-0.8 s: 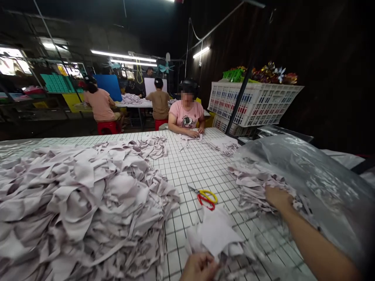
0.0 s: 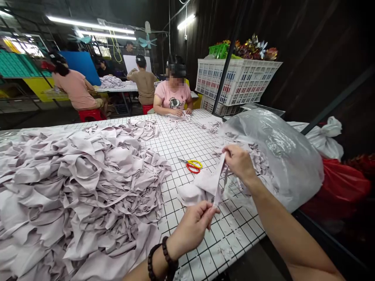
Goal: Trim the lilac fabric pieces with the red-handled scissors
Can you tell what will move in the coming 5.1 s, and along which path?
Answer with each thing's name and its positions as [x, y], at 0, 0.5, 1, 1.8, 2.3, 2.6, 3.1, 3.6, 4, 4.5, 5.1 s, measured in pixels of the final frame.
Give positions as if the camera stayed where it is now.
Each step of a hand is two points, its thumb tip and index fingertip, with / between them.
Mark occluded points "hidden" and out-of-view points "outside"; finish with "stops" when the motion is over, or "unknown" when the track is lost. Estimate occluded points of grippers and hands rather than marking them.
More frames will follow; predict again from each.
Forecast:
red and yellow handled scissors: [192, 165] [191, 166] [204, 163] [214, 218] [214, 219] [219, 221] [206, 187] [219, 184] [200, 166] [201, 232] [229, 227]
lilac fabric piece: [212, 183] [192, 202] [191, 199] [195, 194] [193, 195] [194, 197] [192, 213] [197, 211] [195, 207] [194, 208] [206, 201]
left hand: [215, 208]/[219, 214] [192, 218]/[196, 227] [190, 212]/[197, 216] [196, 207]/[199, 215] [196, 208]/[199, 217] [195, 210]/[198, 219] [181, 216]/[185, 222] [170, 204]/[175, 204] [174, 221]/[171, 222] [186, 231]/[186, 241] [207, 211]/[210, 218]
right hand: [225, 155]/[219, 155] [191, 163]/[192, 161] [200, 167]/[201, 166] [212, 228]/[218, 221] [209, 224]/[217, 223] [214, 220]/[224, 222] [205, 191]/[206, 189] [218, 191]/[215, 187] [199, 174]/[199, 171] [196, 243]/[201, 234] [216, 225]/[224, 226]

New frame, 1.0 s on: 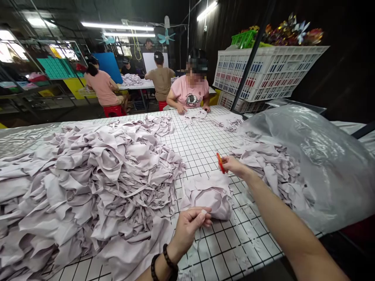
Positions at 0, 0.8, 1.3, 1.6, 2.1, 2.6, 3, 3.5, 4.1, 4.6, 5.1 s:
red and yellow handled scissors: [220, 162] [230, 222] [229, 223] [235, 226] [221, 188] [237, 187] [216, 166] [215, 234] [247, 234] [251, 233] [237, 231]
lilac fabric piece: [206, 199] [210, 195] [208, 195] [209, 198] [206, 213] [211, 212] [210, 208] [209, 209] [222, 204] [222, 209] [217, 205]
left hand: [205, 213]/[211, 218] [211, 208]/[214, 217] [211, 210]/[214, 219] [210, 212]/[213, 221] [195, 216]/[198, 221] [183, 201]/[188, 201] [187, 219]/[184, 219] [200, 232]/[199, 241] [225, 215]/[227, 223] [219, 216]/[221, 223] [219, 219]/[222, 225]
right hand: [216, 166]/[217, 165] [227, 233]/[234, 226] [225, 228]/[233, 228] [230, 224]/[242, 228] [220, 192]/[221, 191] [235, 194]/[232, 189] [215, 174]/[216, 170] [209, 244]/[215, 236] [232, 230]/[241, 232] [241, 237]/[250, 233] [230, 236]/[241, 235]

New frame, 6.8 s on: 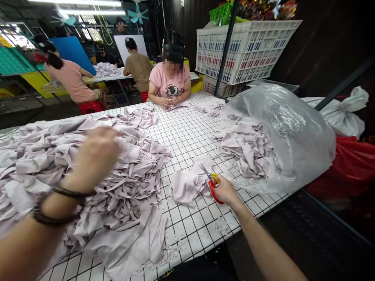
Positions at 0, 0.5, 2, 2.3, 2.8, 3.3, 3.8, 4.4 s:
red and yellow handled scissors: [212, 182] [233, 181] [217, 201] [202, 192] [185, 162] [200, 192] [208, 203] [204, 204]
lilac fabric piece: [186, 187] [193, 183] [186, 188] [186, 189] [196, 188] [185, 191] [182, 190] [180, 191]
left hand: [125, 144]/[123, 141] [189, 185]/[188, 188] [194, 198]/[198, 199] [186, 202]/[186, 203] [195, 194]/[204, 199] [183, 192]/[188, 199] [183, 195]/[188, 202] [184, 199]/[188, 207]
right hand: [209, 188]/[212, 184] [226, 183]/[230, 179] [206, 202]/[206, 193] [198, 198]/[197, 191] [185, 167]/[181, 162] [188, 197]/[192, 190] [202, 210]/[213, 206] [197, 209]/[208, 208]

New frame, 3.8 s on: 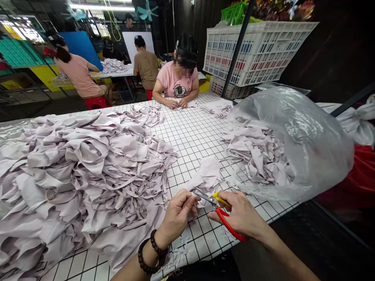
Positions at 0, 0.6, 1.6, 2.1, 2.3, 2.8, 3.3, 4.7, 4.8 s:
red and yellow handled scissors: [219, 207] [214, 208] [200, 209] [212, 206] [207, 210] [213, 203] [200, 197] [208, 208] [208, 208]
lilac fabric piece: [192, 192] [189, 193] [180, 197] [175, 196] [173, 198] [173, 197] stops
left hand: [194, 198]/[199, 205] [195, 202]/[199, 210] [198, 221]/[197, 223] [187, 202]/[191, 203] [186, 205]/[193, 211] [191, 203]/[195, 206] [188, 203]/[190, 205] [190, 205]/[194, 210] [190, 205]/[194, 211]
right hand: [213, 214]/[224, 210] [208, 212]/[219, 212] [198, 216]/[200, 209] [202, 212]/[204, 207] [199, 216]/[199, 209] [205, 209]/[205, 201] [191, 201]/[195, 196] [203, 212]/[211, 209] [203, 212]/[211, 210]

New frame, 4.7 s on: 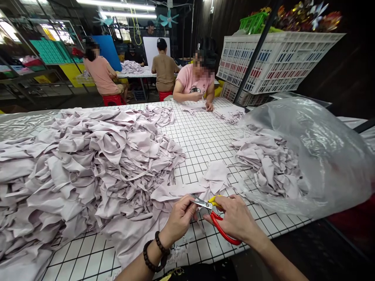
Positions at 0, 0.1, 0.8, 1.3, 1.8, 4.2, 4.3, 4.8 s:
red and yellow handled scissors: [214, 210] [214, 210] [215, 213] [244, 190] [250, 176] [210, 193] [213, 196] [226, 195]
lilac fabric piece: [178, 193] [178, 193] [178, 193] [185, 196] [115, 145] [101, 142] stops
lilac fabric piece: [216, 176] [216, 176] [216, 176] [216, 176] [216, 176] [195, 187] [196, 190] [201, 187]
left hand: [197, 204]/[200, 209] [197, 204]/[200, 210] [197, 205]/[200, 211] [179, 192]/[182, 188] [142, 113]/[130, 115] unknown
right hand: [209, 213]/[217, 211] [209, 213]/[216, 213] [210, 213]/[220, 217] [240, 190]/[240, 189] [238, 178]/[243, 179] [207, 204]/[205, 193] [208, 202]/[207, 193] [216, 195]/[220, 192]

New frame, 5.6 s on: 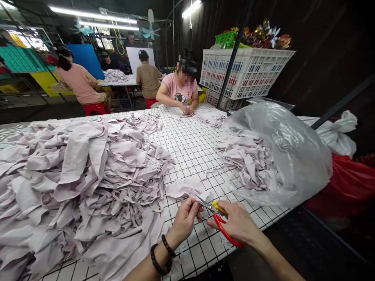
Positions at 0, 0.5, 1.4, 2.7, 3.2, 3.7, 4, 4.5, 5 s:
red and yellow handled scissors: [217, 212] [216, 214] [206, 190] [208, 189] [210, 204] [213, 213] [211, 213] [216, 216] [221, 173]
lilac fabric piece: [188, 191] [189, 191] [191, 202] [198, 208] [199, 205] [202, 203] [201, 203] [203, 203] [188, 193]
left hand: [199, 203]/[201, 208] [201, 205]/[202, 210] [166, 200]/[172, 194] [200, 205]/[203, 214] [191, 203]/[199, 210] [196, 206]/[200, 214] [196, 207]/[201, 215] [198, 209]/[201, 215] [185, 189]/[184, 185]
right hand: [212, 219]/[221, 217] [210, 218]/[220, 219] [204, 192]/[204, 190] [205, 193]/[205, 187] [200, 206]/[204, 202] [208, 219]/[217, 216] [206, 219]/[216, 217] [210, 217]/[222, 219] [224, 175]/[222, 173]

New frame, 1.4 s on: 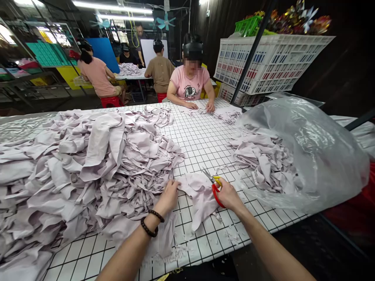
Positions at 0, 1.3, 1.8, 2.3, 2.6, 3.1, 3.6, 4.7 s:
red and yellow handled scissors: [215, 185] [218, 184] [220, 198] [222, 207] [220, 207] [225, 210] [232, 170] [208, 197]
lilac fabric piece: [199, 195] [208, 201] [209, 198] [212, 196] [212, 197] [213, 197] [198, 186] hidden
left hand: [175, 190]/[181, 185] [209, 198]/[212, 207] [202, 196]/[208, 202] [206, 198]/[210, 206] [206, 199]/[210, 207] [208, 201]/[210, 208] [194, 182]/[194, 178] [174, 164]/[170, 166]
right hand: [213, 187]/[213, 185] [215, 188]/[215, 181] [209, 199]/[214, 196] [217, 213]/[226, 210] [215, 212]/[225, 211] [218, 211]/[231, 215] [235, 172]/[233, 170] [212, 202]/[206, 199]

